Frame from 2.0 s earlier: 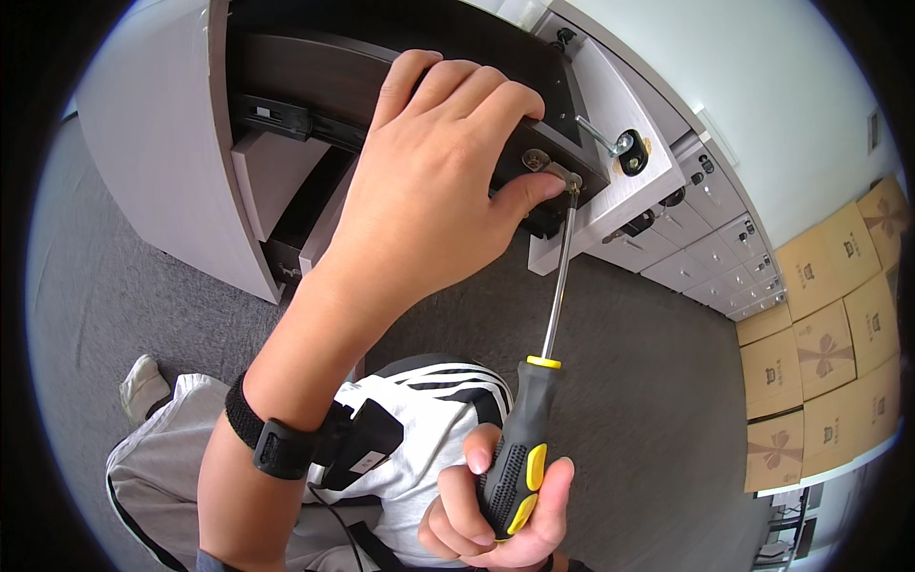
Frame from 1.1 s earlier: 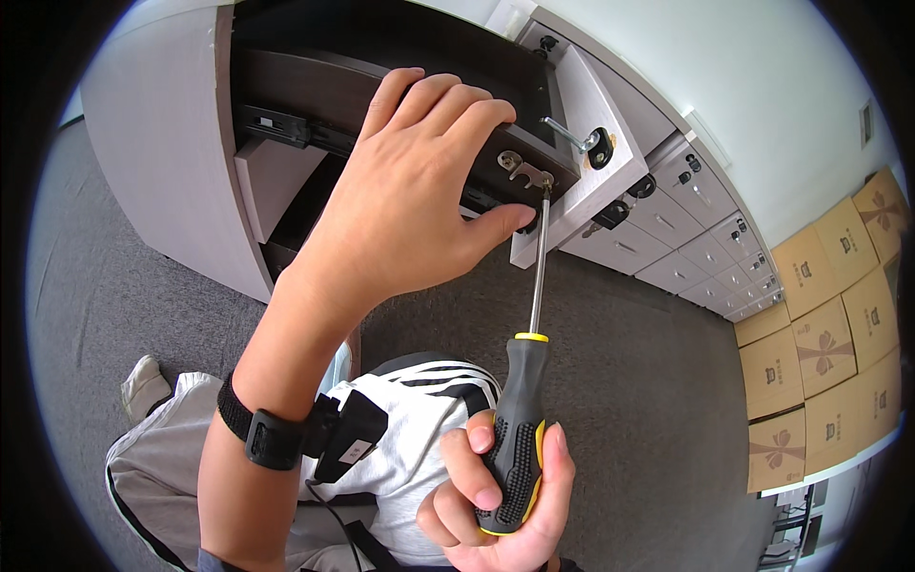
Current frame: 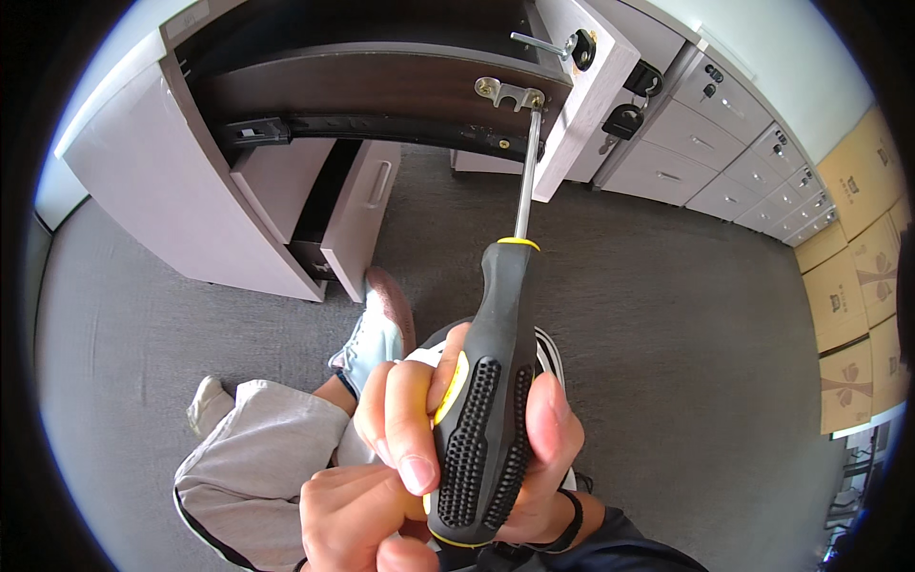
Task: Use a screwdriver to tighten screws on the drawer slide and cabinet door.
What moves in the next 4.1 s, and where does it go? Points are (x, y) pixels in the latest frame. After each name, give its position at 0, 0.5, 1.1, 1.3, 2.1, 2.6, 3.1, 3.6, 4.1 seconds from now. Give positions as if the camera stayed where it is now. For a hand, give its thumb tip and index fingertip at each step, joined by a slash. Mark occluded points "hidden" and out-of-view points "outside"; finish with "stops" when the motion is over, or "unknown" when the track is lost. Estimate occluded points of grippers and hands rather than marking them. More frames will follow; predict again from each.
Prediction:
black and yellow screwdriver: (503, 307) (465, 308) (501, 309) (494, 309) (491, 307) (502, 307) (481, 292) (510, 294) (508, 290)
left hand: outside/(437, 533) (480, 538)/(445, 498) (475, 535)/(447, 442) (482, 526)/(439, 427) (494, 494)/(411, 466) (485, 521)/(478, 488) (454, 462)/(395, 441) (482, 529)/(466, 478) (483, 532)/(472, 508)
right hand: (578, 364)/(422, 392) (497, 390)/(391, 375) (529, 414)/(429, 428) (508, 396)/(424, 416) (477, 344)/(457, 413) (515, 346)/(464, 418) (496, 287)/(452, 384) (537, 276)/(461, 437) (486, 289)/(442, 364)

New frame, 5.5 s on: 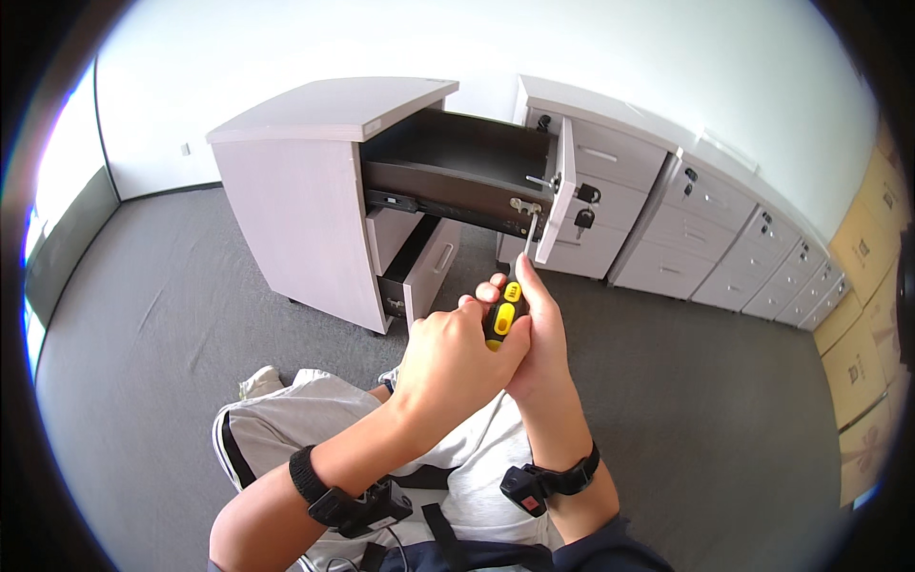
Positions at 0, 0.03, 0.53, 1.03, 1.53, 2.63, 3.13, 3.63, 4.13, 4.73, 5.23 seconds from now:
black and yellow screwdriver: (516, 282) (517, 281) (529, 282) (509, 274) (514, 274) (510, 262) (513, 273) (495, 265) (536, 275) (512, 272) (523, 262)
left hand: (521, 325)/(475, 332) (522, 324)/(472, 330) (498, 285)/(518, 322) (520, 279)/(481, 306) (514, 318)/(476, 282) (516, 286)/(493, 265) (510, 293)/(489, 281) (498, 288)/(468, 264) (530, 302)/(528, 265) (504, 319)/(517, 292) (528, 314)/(517, 280)
right hand: (526, 256)/(504, 279) (524, 255)/(504, 277) (533, 251)/(508, 275) (514, 243)/(505, 266) (521, 228)/(501, 258) (532, 231)/(504, 250) (526, 228)/(506, 255) (513, 219)/(497, 242) (541, 215)/(523, 248) (528, 233)/(505, 261) (532, 228)/(515, 260)

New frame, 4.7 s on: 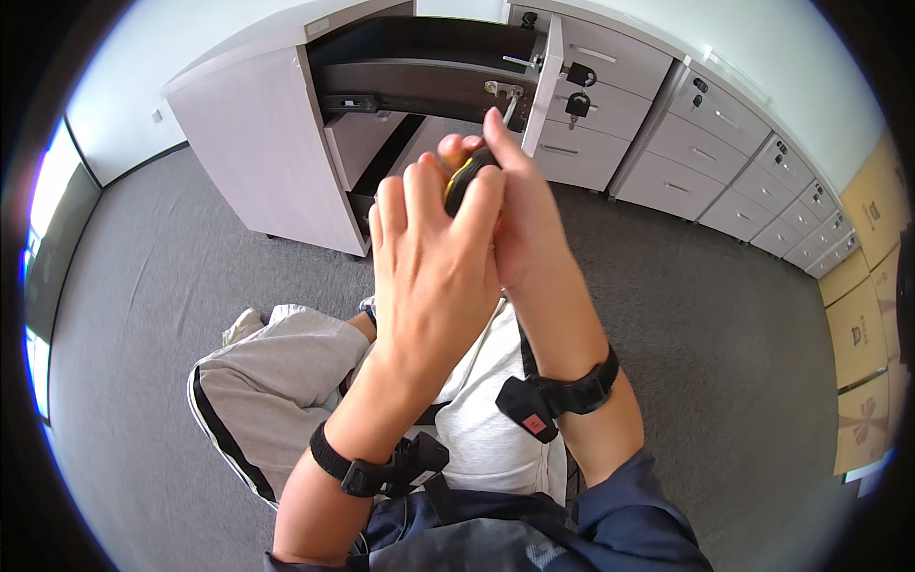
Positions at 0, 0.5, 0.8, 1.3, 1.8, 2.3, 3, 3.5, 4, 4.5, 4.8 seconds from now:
black and yellow screwdriver: (483, 157) (496, 143) (502, 158) (483, 157) (502, 153) (486, 163) (506, 165) (485, 156) (475, 187) (442, 175) (442, 189)
left hand: (475, 215)/(488, 178) (504, 205)/(486, 162) (517, 219)/(486, 171) (491, 214)/(469, 159) (519, 202)/(499, 146) (503, 208)/(474, 153) (512, 201)/(484, 149) (495, 187)/(463, 152) (485, 270)/(448, 201) (441, 287)/(406, 205) (424, 282)/(398, 202)
right hand: (504, 114)/(475, 145) (509, 107)/(487, 142) (511, 106)/(483, 143) (492, 106)/(478, 141) (507, 108)/(476, 141) (478, 114)/(454, 149) (504, 114)/(475, 148) (503, 120)/(464, 144) (490, 144)/(456, 174) (426, 184)/(401, 198) (421, 204)/(399, 214)

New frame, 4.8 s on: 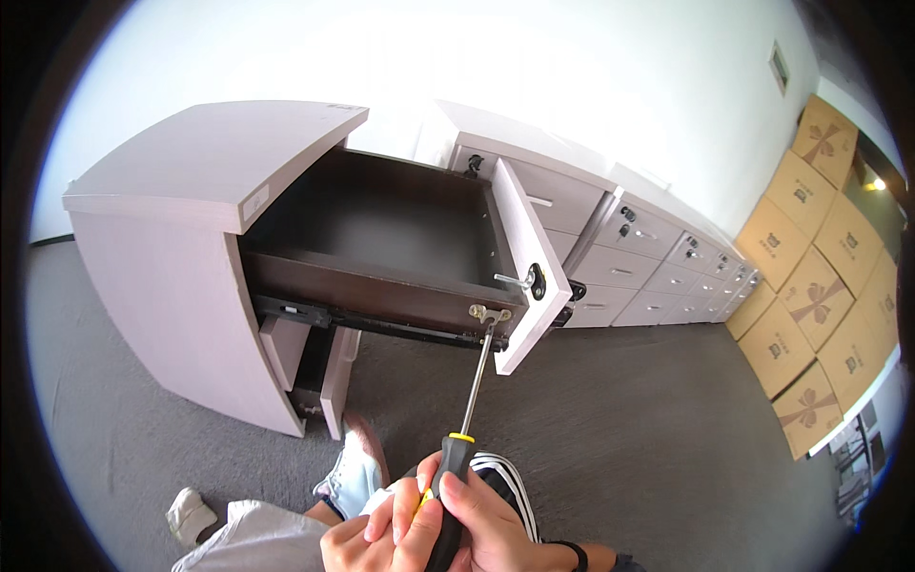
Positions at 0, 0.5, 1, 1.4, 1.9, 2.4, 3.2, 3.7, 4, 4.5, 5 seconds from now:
black and yellow screwdriver: (456, 453) (460, 437) (461, 434) (466, 434) (522, 425) (545, 427) (527, 422) (510, 433) (507, 431) (501, 430) (495, 429)
left hand: (464, 544)/(430, 494) (467, 532)/(435, 470) (471, 527)/(437, 466) (487, 536)/(445, 471) (468, 399)/(479, 407) (533, 395)/(566, 400) (516, 420)/(558, 406) (502, 413)/(541, 415) (501, 412)/(545, 411) (486, 414)/(531, 410) (474, 415)/(523, 404)
right hand: (437, 472)/(408, 478) (456, 452)/(428, 465) (460, 448)/(432, 464) (471, 444)/(443, 460) (552, 419)/(517, 442) (552, 517)/(610, 459) (597, 470)/(523, 472) (528, 488)/(503, 494) (560, 473)/(491, 496) (552, 463)/(495, 498) (565, 463)/(494, 495)

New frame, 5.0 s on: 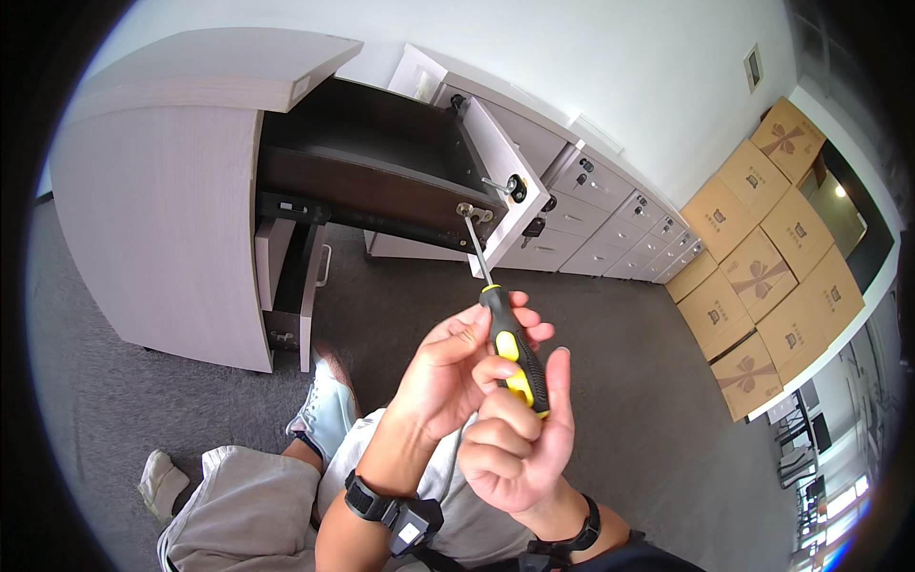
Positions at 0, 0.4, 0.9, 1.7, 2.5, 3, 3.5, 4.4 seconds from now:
black and yellow screwdriver: (500, 313) (481, 316) (491, 324) (503, 308) (486, 313) (479, 321) (235, 376) (249, 425)
left hand: (481, 301)/(520, 294) (468, 282)/(510, 293) (482, 285)/(503, 292) (454, 293)/(506, 296) (454, 295)/(486, 288) (464, 309)/(484, 303) (207, 337)/(230, 335) (241, 395)/(247, 404)
right hand: (559, 348)/(512, 368) (517, 344)/(478, 385) (528, 341)/(476, 377) (564, 332)/(539, 371) (508, 336)/(466, 370) (502, 344)/(469, 384) (442, 466)/(418, 451) outside

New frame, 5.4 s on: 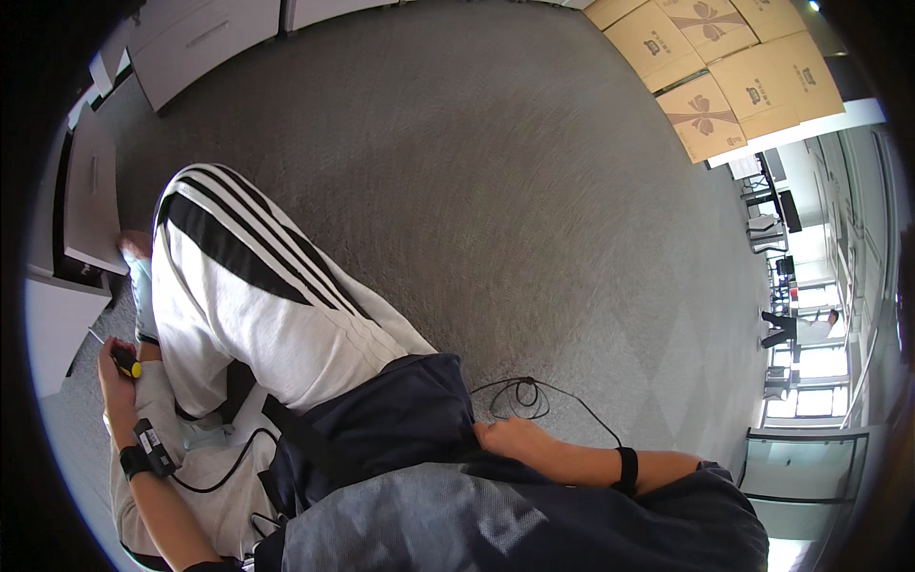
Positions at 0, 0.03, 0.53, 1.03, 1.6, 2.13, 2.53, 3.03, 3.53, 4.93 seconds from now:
left hand: (111, 336)/(116, 340) (111, 336)/(117, 340) (125, 327)/(129, 333) (120, 316)/(127, 318) (123, 339)/(129, 340) (116, 368)/(121, 358) unknown
right hand: (487, 440)/(488, 429) (489, 440)/(491, 430) (512, 456)/(504, 449) (522, 449)/(513, 441) (528, 408)/(517, 397) (488, 392)/(467, 387) (427, 390)/(393, 403) (378, 471)/(382, 466) (381, 438)/(403, 440) (364, 559)/(355, 530)

